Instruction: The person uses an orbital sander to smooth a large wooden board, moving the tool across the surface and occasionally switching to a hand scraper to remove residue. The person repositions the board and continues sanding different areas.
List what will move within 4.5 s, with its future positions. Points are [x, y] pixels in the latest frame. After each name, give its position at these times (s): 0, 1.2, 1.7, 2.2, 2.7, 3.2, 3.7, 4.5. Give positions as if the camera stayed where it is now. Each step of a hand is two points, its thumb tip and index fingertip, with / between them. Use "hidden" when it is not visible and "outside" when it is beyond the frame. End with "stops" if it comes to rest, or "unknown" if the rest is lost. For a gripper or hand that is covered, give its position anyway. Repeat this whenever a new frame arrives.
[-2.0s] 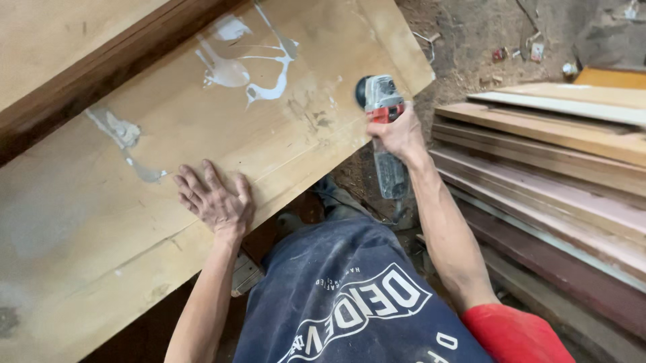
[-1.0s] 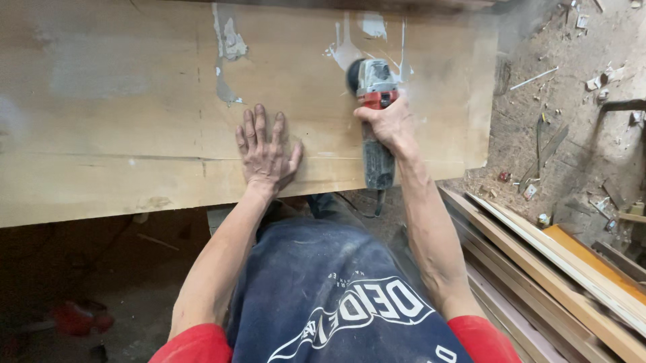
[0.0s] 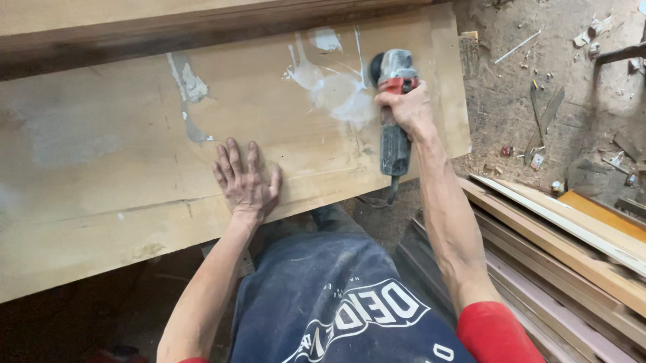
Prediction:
red and grey angle grinder with sanding disc: [396, 110] [300, 123] [388, 122] [380, 118] [331, 124] [370, 104] [352, 108] [384, 108]
right hand: [376, 101]/[395, 90] [278, 122]/[301, 98] [370, 112]/[376, 104] [356, 112]/[362, 103] [307, 128]/[332, 102] [349, 104]/[357, 93] [329, 109]/[346, 85] [367, 101]/[378, 84]

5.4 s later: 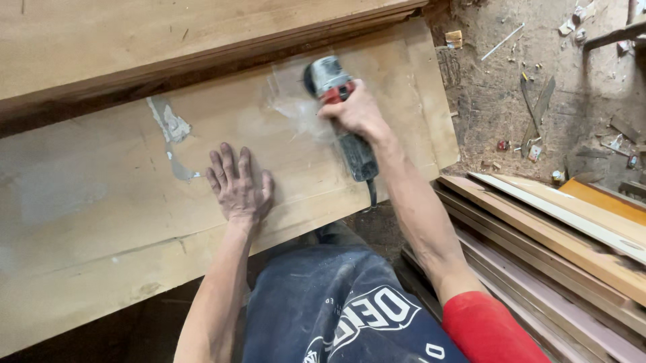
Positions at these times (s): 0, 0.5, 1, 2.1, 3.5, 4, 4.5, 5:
red and grey angle grinder with sanding disc: [342, 115] [340, 108] [376, 92] [294, 145] [375, 138] [404, 142] [449, 170] [384, 226]
right hand: [324, 111]/[346, 89] [320, 108]/[326, 99] [358, 90]/[359, 81] [272, 147]/[283, 134] [356, 136]/[381, 116] [387, 130]/[405, 117] [435, 160]/[440, 151] [375, 231]/[392, 202]

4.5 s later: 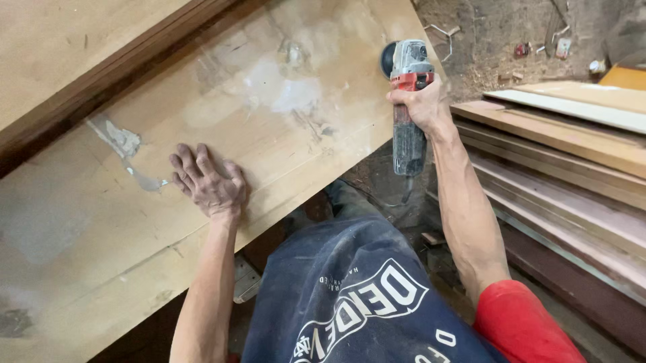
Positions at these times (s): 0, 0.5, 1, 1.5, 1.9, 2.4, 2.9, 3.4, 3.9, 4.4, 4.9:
red and grey angle grinder with sanding disc: [410, 104] [358, 182] [376, 168] [344, 186] [398, 170] [344, 162] [210, 254] [185, 257] [305, 206] [322, 198] [213, 222]
left hand: [228, 163]/[201, 145] [224, 161]/[196, 143] [222, 158]/[191, 141] [219, 159]/[193, 142] [234, 160]/[188, 144] [222, 176]/[177, 163] [117, 266]/[82, 268] [103, 278]/[76, 277] [140, 244]/[95, 250] [153, 237]/[99, 242] [142, 234]/[107, 217]
right hand: [390, 97]/[396, 85] [347, 191]/[363, 155] [357, 170]/[377, 141] [328, 196]/[344, 159] [380, 173]/[399, 144] [323, 164]/[333, 137] [199, 270]/[201, 229] [171, 275]/[176, 234] [287, 215]/[306, 179] [302, 205]/[318, 175] [179, 227]/[205, 192]

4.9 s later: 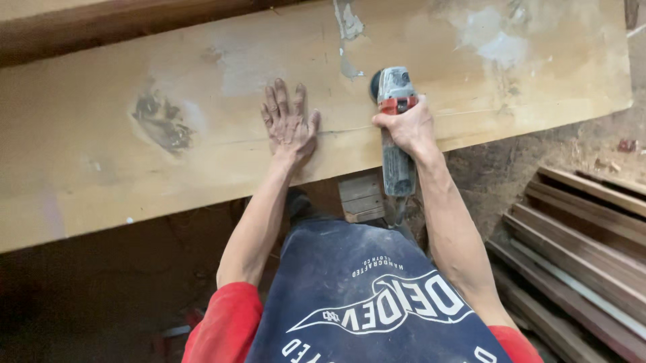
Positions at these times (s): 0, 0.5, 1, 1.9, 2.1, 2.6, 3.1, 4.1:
red and grey angle grinder with sanding disc: [397, 128] [358, 114] [353, 123] [347, 142] [345, 145] [341, 159] [351, 146] [352, 143]
large plywood board with filler patches: [242, 109] [242, 109] [242, 109] [242, 109] [242, 109] [218, 101] [219, 135] [235, 141]
left hand: [315, 114]/[299, 85] [311, 114]/[294, 81] [310, 114]/[295, 84] [302, 135]/[307, 120] [257, 62]/[239, 31] [245, 20]/[222, 1] [284, 113]/[271, 104] [301, 141]/[289, 115]
right hand: [372, 116]/[400, 100] [347, 102]/[356, 94] [342, 110]/[355, 100] [369, 137]/[347, 125] [361, 136]/[344, 126] [358, 149]/[343, 142] [382, 132]/[353, 123] [335, 129]/[366, 122]

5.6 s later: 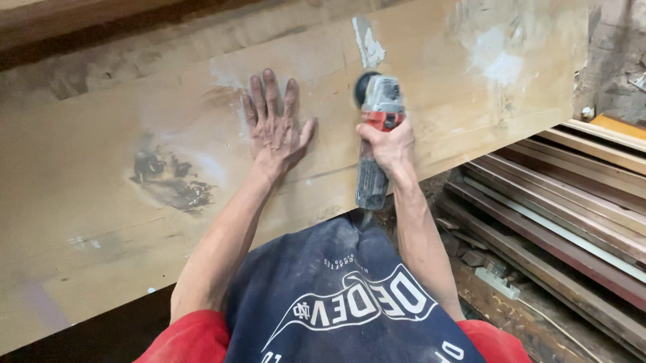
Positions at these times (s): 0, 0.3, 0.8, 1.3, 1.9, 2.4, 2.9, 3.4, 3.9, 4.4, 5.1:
red and grey angle grinder with sanding disc: [378, 138] [376, 128] [390, 125] [401, 100] [392, 92] [393, 93] [381, 93] [382, 66] [384, 75] [393, 70] [400, 105]
right hand: [371, 125]/[395, 110] [368, 117]/[384, 101] [371, 116]/[390, 102] [387, 87]/[398, 80] [375, 78]/[384, 73] [379, 79]/[388, 72] [366, 72]/[380, 65] [361, 56]/[373, 49] [365, 61]/[372, 49] [374, 52]/[380, 45] [381, 92]/[388, 83]

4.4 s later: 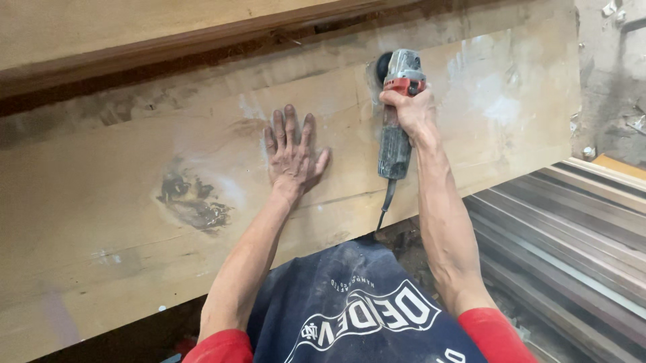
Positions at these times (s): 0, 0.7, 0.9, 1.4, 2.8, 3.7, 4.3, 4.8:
red and grey angle grinder with sanding disc: [399, 111] [406, 140] [393, 137] [405, 134] [415, 138] [404, 128] [399, 115] [447, 123]
right hand: [382, 96]/[386, 91] [389, 129]/[395, 122] [380, 123]/[405, 106] [385, 124]/[405, 114] [404, 126]/[426, 115] [388, 112]/[394, 112] [380, 104]/[394, 90] [432, 112]/[435, 104]

